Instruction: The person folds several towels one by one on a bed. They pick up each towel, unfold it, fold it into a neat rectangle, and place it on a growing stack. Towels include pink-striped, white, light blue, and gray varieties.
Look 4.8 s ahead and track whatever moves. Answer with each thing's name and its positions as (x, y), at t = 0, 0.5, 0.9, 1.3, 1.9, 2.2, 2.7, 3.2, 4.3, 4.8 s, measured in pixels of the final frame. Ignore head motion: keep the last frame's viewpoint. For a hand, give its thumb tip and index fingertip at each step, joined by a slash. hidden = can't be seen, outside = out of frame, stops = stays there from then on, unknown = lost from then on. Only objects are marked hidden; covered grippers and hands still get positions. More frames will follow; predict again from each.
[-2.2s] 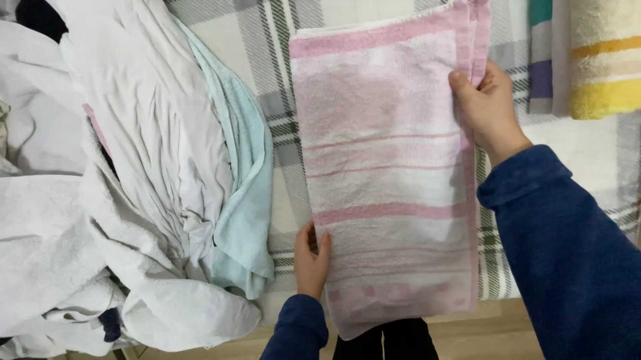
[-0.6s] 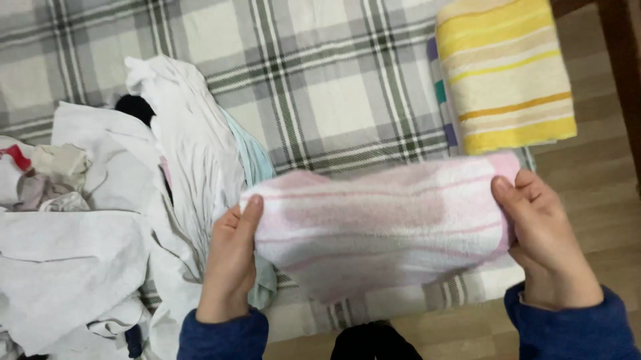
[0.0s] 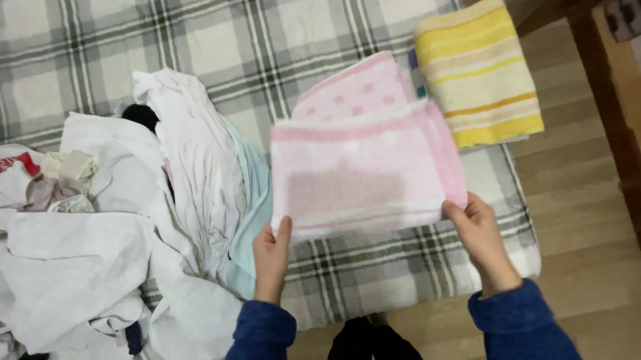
pink and white striped towel: (363, 160) (359, 210) (358, 210) (358, 207) (362, 206) (365, 192) (353, 172) (351, 177) (358, 233) (408, 187)
left hand: (286, 219)/(292, 212) (313, 284)/(313, 292) (320, 284)/(320, 291) (304, 274)/(308, 258) (315, 247)/(323, 230) (312, 214)/(309, 206) (313, 188)/(300, 200) (296, 197)/(297, 207) (287, 252)/(286, 257) (303, 286)/(308, 292)
right hand: (447, 204)/(444, 205) (418, 267)/(422, 267) (417, 266)/(423, 264) (438, 252)/(429, 235) (413, 222)/(401, 212) (403, 194)/(403, 188) (394, 178)/(410, 186) (385, 177)/(403, 177) (392, 243)/(400, 236) (432, 213)/(439, 187)

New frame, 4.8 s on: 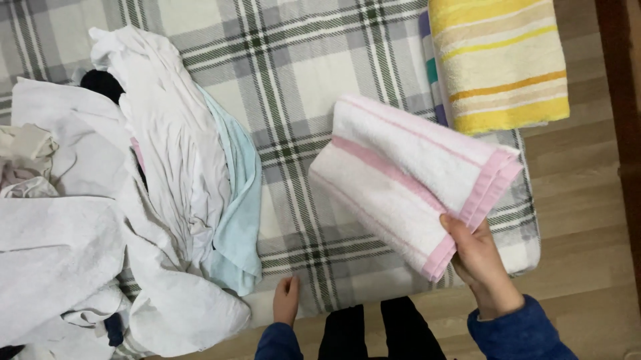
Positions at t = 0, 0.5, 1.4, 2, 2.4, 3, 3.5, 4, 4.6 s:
pink and white striped towel: (413, 180) (592, 20) (525, 48) (500, 47) stops
plain white towel: (155, 265) (155, 265) (155, 265) (155, 265) (155, 265) (154, 270) (134, 275) outside outside
left hand: (294, 277)/(299, 283) (326, 277)/(334, 281) (361, 273)/(364, 280) (355, 284)/(357, 288) (340, 290)/(345, 289) (242, 313)/(252, 308) (185, 345)/(207, 330) outside/(168, 330) (214, 341)/(220, 323)
right hand: (443, 217)/(451, 184) outside (578, 92)/(536, 86) (540, 121)/(511, 122) (425, 242)/(416, 249) (340, 255)/(335, 256) (303, 270)/(297, 275) (206, 347)/(203, 329) outside

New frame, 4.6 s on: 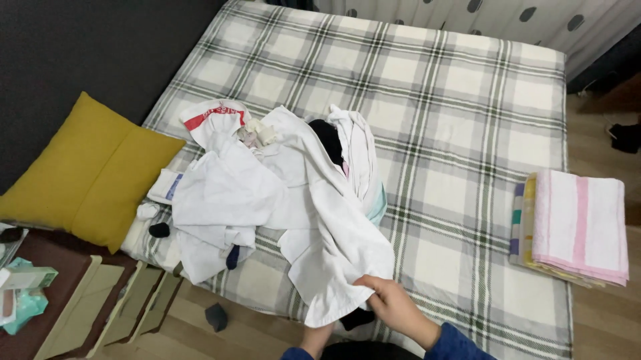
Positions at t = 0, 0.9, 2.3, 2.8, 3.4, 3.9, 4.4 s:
plain white towel: (330, 230) (338, 231) (470, 250) (468, 249) (464, 303) (489, 316) (488, 339)
left hand: (321, 299)/(322, 294) (410, 288)/(393, 303) (285, 204)/(292, 196) (274, 258)/(278, 248) (326, 223)/(330, 218) (451, 351)/(453, 354) outside
right hand: (372, 293)/(353, 287) (460, 297)/(444, 284) unknown

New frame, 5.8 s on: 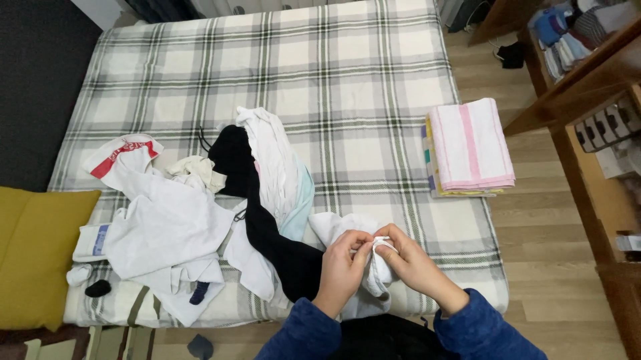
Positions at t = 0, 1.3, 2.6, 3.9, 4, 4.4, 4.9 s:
plain white towel: (363, 258) (485, 219) (406, 164) (384, 252) (381, 248) (376, 242) (378, 236)
left hand: (370, 242)/(373, 243) (269, 211)/(280, 206) (222, 115)/(220, 111) (299, 289)/(297, 288) (298, 275)/(294, 275) (286, 249)/(282, 250) (318, 224)/(315, 214)
right hand: (376, 244)/(374, 246) outside (612, 133)/(605, 136) (479, 240)/(480, 243) (470, 231)/(470, 233) (448, 207)/(449, 207) (431, 223)/(433, 218)

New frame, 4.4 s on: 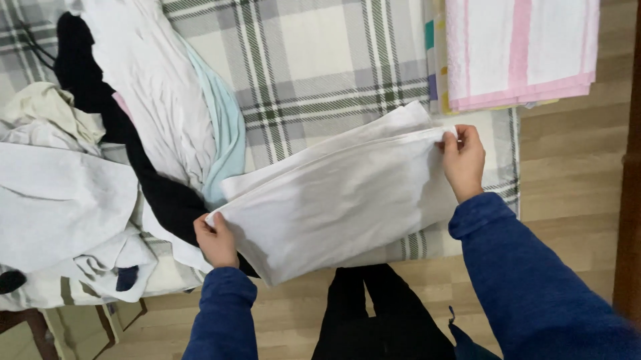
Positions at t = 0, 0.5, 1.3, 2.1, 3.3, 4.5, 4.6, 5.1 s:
plain white towel: (339, 198) (342, 186) (353, 186) (381, 76) (351, 182) (353, 179) (354, 177) (352, 144)
left hand: (215, 216)/(211, 218) (253, 178)/(244, 166) (353, 146)/(339, 145) (212, 104)/(219, 74) (306, 244)/(306, 250) (295, 217)/(312, 198) (294, 217)/(312, 196) (292, 161)/(296, 170)
right hand: (451, 134)/(452, 132) (423, 155)/(426, 147) (385, 216)/(389, 218) (520, 111)/(515, 103) (411, 238)/(414, 245) (412, 215)/(396, 192) (412, 215)/(398, 191) (403, 156)/(412, 156)

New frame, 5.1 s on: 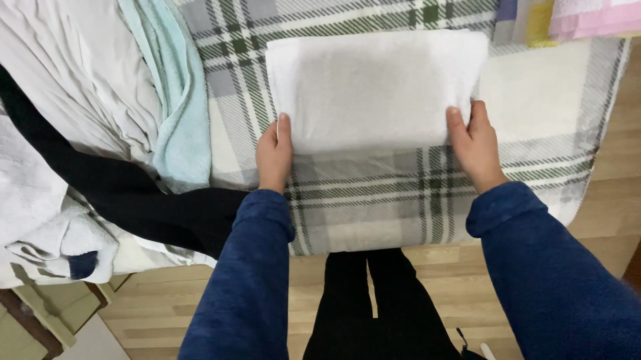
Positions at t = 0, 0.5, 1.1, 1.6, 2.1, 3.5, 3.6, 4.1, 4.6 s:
plain white towel: (375, 92) (373, 110) (370, 123) (377, 119) (376, 137) outside outside outside outside
left hand: (288, 118)/(294, 129) (299, 137)/(283, 140) (346, 149)/(339, 123) (329, 109)/(296, 80) (296, 136)/(283, 125) (313, 222)/(320, 220) (313, 226)/(320, 223) (323, 219)/(328, 216) (323, 217)/(329, 215)
right hand: (449, 112)/(459, 111) (454, 120)/(462, 125) (388, 138)/(385, 112) (427, 102)/(448, 64) (437, 129)/(449, 130) outside outside outside outside

